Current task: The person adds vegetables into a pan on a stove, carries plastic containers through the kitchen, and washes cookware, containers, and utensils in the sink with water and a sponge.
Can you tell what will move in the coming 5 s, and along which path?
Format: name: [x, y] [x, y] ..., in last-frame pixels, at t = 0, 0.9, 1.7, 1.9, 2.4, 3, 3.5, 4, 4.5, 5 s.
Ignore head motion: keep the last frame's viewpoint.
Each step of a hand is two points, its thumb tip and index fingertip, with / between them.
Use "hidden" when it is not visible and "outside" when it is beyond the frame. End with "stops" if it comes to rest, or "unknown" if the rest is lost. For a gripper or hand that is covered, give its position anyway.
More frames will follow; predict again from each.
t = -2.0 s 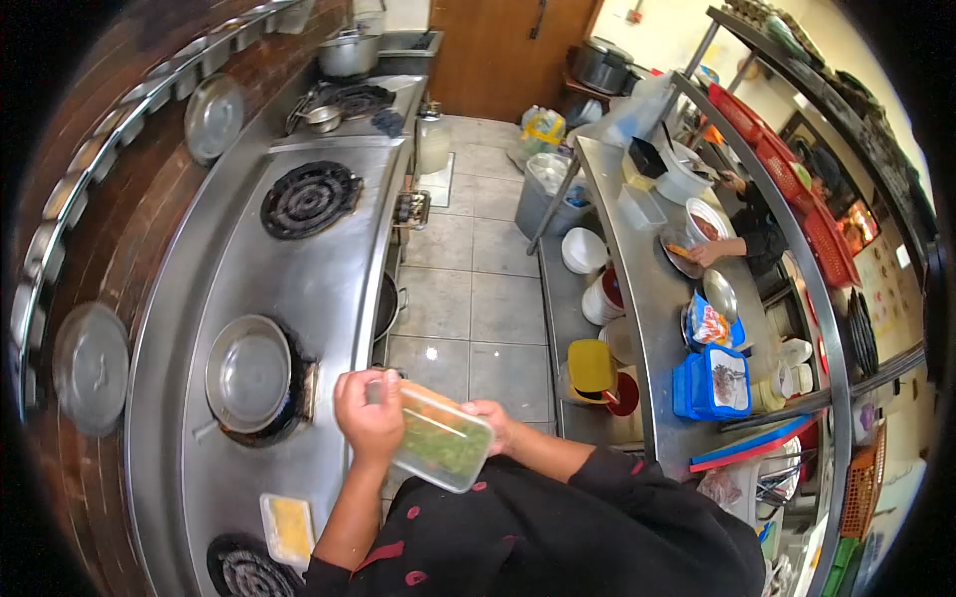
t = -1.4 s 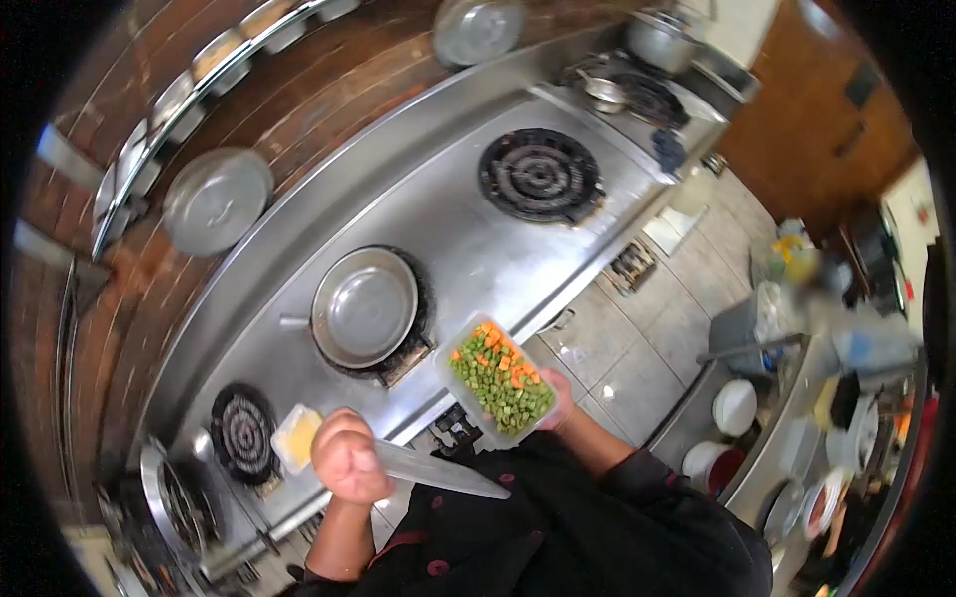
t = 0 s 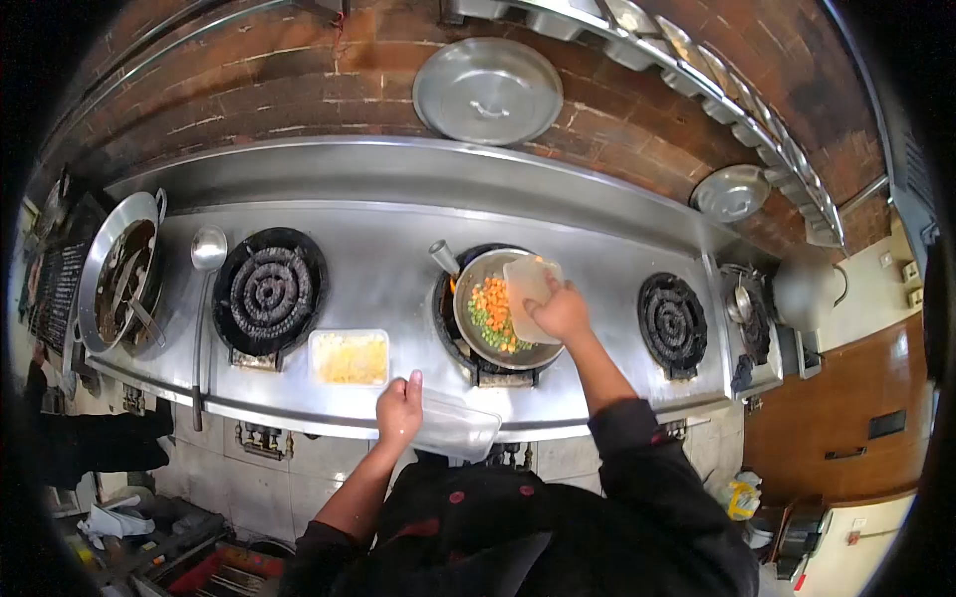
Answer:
clear plastic container for diced carrots and green beans: [533, 298] [605, 320] [447, 551] [393, 585] outside hidden hidden hidden hidden hidden
clear plastic lid: [453, 427] [441, 423] [439, 550] [388, 585] outside hidden hidden hidden hidden hidden
clear plastic corn container: [350, 358] [350, 358] [350, 358] [350, 358] [350, 358] [350, 358] [343, 396] [268, 514] [383, 574] [547, 476]
clear plastic lid: [350, 355] [350, 355] [350, 355] [350, 355] [350, 355] [350, 355] [352, 385] [286, 496] [383, 542] [569, 487]
left hand: [418, 375]/[407, 399] [408, 432]/[407, 442] [389, 547]/[372, 531] [337, 582]/[327, 570] outside unknown
right hand: [529, 303]/[551, 269] [619, 316]/[614, 301] [454, 499]/[432, 525] [381, 541]/[371, 569] [310, 426]/[314, 419] [384, 363]/[388, 362] [389, 409]/[384, 399] [315, 495]/[307, 485] [444, 553]/[447, 546] [644, 475]/[650, 482]

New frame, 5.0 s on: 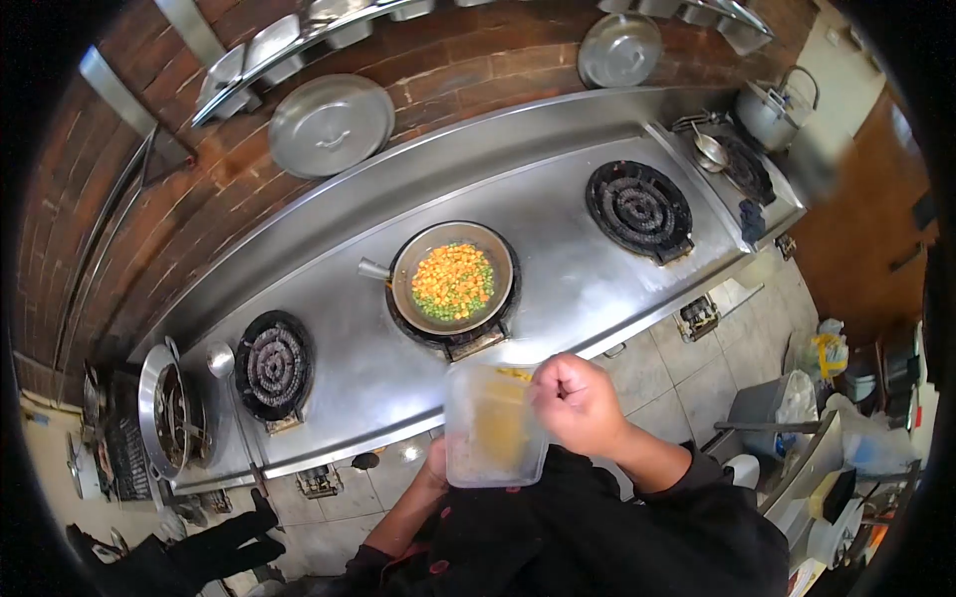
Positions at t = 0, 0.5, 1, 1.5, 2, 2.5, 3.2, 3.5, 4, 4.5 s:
clear plastic corn container: [496, 422] [435, 407] [434, 493] [496, 364] [467, 218] [475, 217] [483, 191] [481, 197] [564, 203] [628, 333]
clear plastic lid: [494, 427] [600, 289] [578, 304] stops
left hand: [450, 419]/[485, 408] [384, 400]/[450, 366] [358, 456]/[420, 414] [447, 364]/[441, 337] [480, 274]/[485, 260] [455, 248]/[461, 240] [486, 228]/[480, 226] [474, 246]/[473, 246] [435, 284]/[438, 283] [486, 286]/[483, 277]
right hand: [537, 390]/[549, 396] [651, 289]/[648, 291] [621, 317]/[616, 321] [522, 358]/[519, 335] [486, 227]/[496, 223] [486, 214]/[501, 204] [493, 203]/[506, 193] [493, 207]/[512, 193] [576, 213]/[592, 202] [656, 336]/[648, 325]

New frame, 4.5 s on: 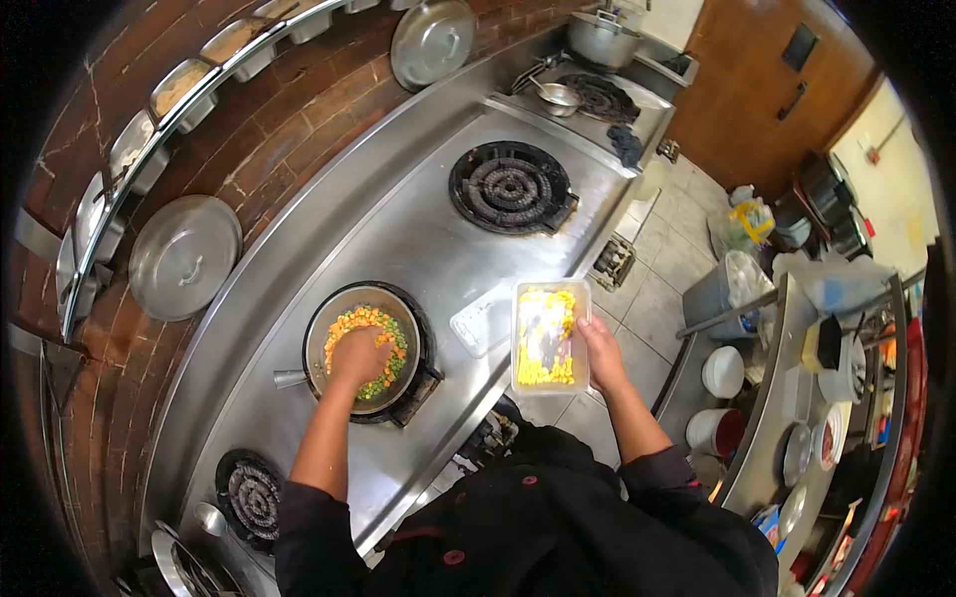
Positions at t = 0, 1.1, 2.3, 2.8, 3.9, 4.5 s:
clear plastic corn container: [550, 336] [340, 346] [344, 350] [301, 355] [572, 367] [604, 338]
clear plastic lid: [484, 321] [484, 321] [484, 321] [531, 313] [610, 443] [646, 415]
left hand: [394, 352]/[387, 343] [332, 374]/[325, 337] [347, 373]/[350, 345] [302, 382]/[281, 353] [349, 362]/[351, 354] [374, 341]/[380, 322]
right hand: [579, 321]/[567, 313] [527, 299]/[529, 294] [535, 317]/[546, 310] [567, 323]/[564, 325] [597, 402]/[596, 413] [630, 373]/[620, 383]

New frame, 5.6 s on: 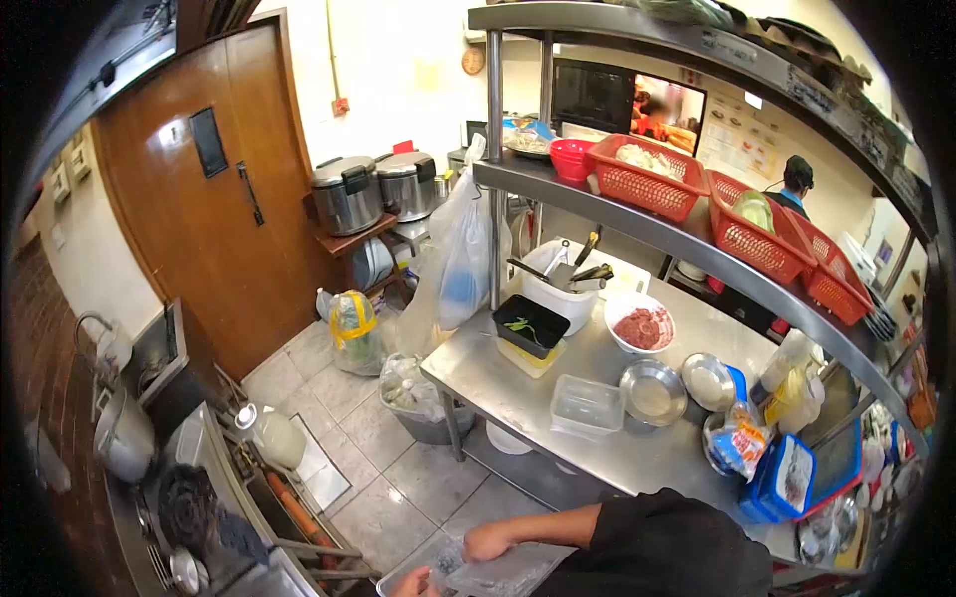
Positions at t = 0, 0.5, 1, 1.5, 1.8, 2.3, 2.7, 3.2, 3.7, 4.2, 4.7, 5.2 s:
clear plastic corn container: [423, 572] [326, 430] [244, 332] [158, 323] [144, 334] [122, 362] [133, 357] [140, 348] [135, 345] [123, 336] [131, 340] [145, 344]
clear plastic lid: [508, 572] [396, 461] [308, 311] [265, 275] [252, 258] [198, 273] [168, 277] [166, 280] [166, 280] [145, 320] [119, 351] [125, 343]
left hand: [428, 584]/[423, 573] [300, 431]/[303, 426] [225, 335]/[235, 339] [157, 331]/[156, 336] [134, 339]/[127, 344] [113, 366]/[110, 368] [131, 360]/[132, 366] [133, 350]/[129, 348] [126, 349]/[121, 353] [118, 341]/[113, 337] [139, 342]/[125, 342] [143, 351]/[142, 363]
right hand: [466, 559]/[479, 559] [354, 424]/[375, 436] [296, 288]/[307, 304] [258, 272]/[263, 281] [247, 260]/[251, 267] [196, 279]/[200, 280] [160, 285]/[164, 288] [159, 285]/[163, 289] [156, 289]/[160, 291] [139, 312]/[140, 313] [119, 339]/[118, 339] [117, 333]/[115, 335]

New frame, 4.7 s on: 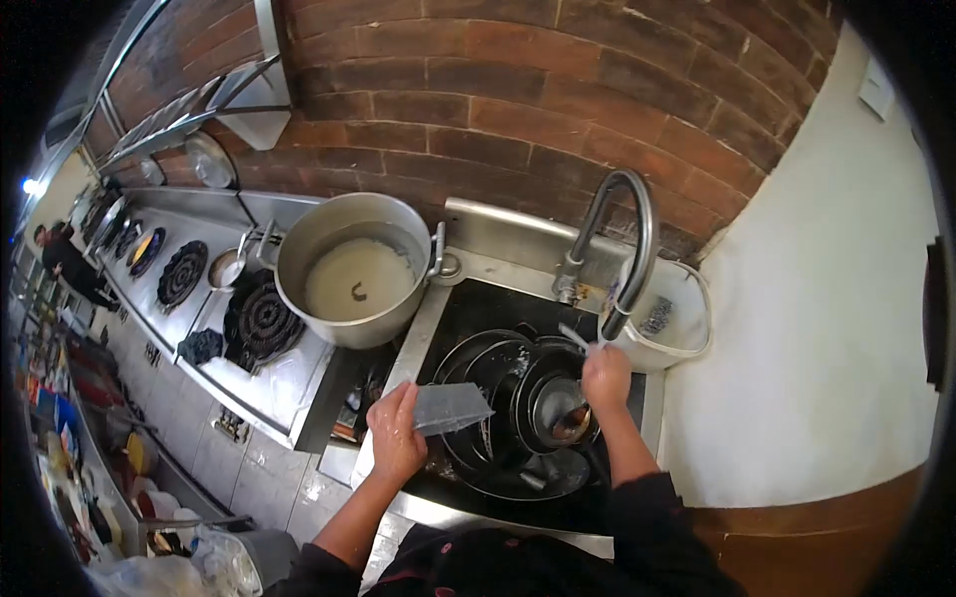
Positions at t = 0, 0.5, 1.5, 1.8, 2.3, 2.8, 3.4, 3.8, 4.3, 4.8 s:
clear plastic corn container: [448, 407] [510, 433] [422, 521] [318, 537] [270, 581] [222, 545] [133, 465] [97, 423] [89, 414] [75, 414]
clear plastic lid: [580, 340] [589, 371] [561, 357] [450, 473] [264, 576] [220, 544] [132, 465] [97, 423] [88, 414] [75, 414]
left hand: [410, 429]/[415, 388] [469, 419]/[444, 402] [411, 537]/[399, 517] [308, 556]/[274, 544] [244, 596]/[252, 585] [215, 559]/[218, 554] [124, 480]/[125, 478] [93, 442]/[96, 438] [78, 449]/[75, 453] [83, 469]/[81, 472]
right hand: [595, 355]/[599, 353] [611, 355]/[610, 346] [573, 357]/[573, 357] [489, 461]/[487, 449] [271, 551]/[275, 548] [221, 516]/[229, 520] [135, 442]/[136, 438] [97, 408]/[99, 407] [87, 398]/[89, 399] [74, 397]/[76, 401]

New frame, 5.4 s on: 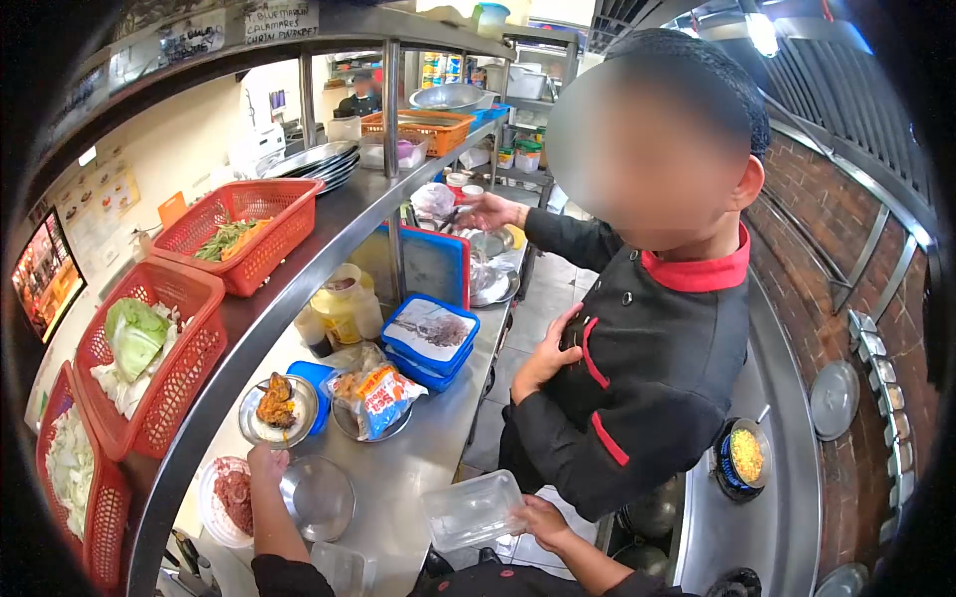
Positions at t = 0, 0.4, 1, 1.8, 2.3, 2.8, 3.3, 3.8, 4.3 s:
clear plastic corn container: [474, 510] [455, 511] [463, 512] [448, 505] [449, 474] [448, 470] [408, 480] stops
clear plastic lid: [474, 507] [456, 508] [464, 509] [448, 502] [449, 472] [447, 467] [408, 477] stops
steel plate with grilled chicken: [278, 410] [279, 405] [269, 446] [248, 425] [236, 412] stops
empty round steel plate: [317, 498] [317, 498] [317, 498] [317, 498] [317, 498] [317, 498] [316, 482] [322, 476] [391, 464]
left hand: [268, 438]/[273, 439] [274, 437]/[275, 440] [226, 405]/[230, 407] [273, 430]/[272, 437] [297, 517]/[298, 521] [299, 525]/[301, 529] [296, 519]/[295, 522] [299, 513]/[294, 513] [342, 498]/[343, 496]
right hand: [513, 510]/[505, 503] [499, 509]/[492, 503] [512, 514]/[507, 506] [498, 502]/[490, 497] [482, 482]/[479, 481] [479, 476]/[475, 478] [463, 484]/[457, 485] [554, 547]/[560, 549] [568, 551]/[567, 546]

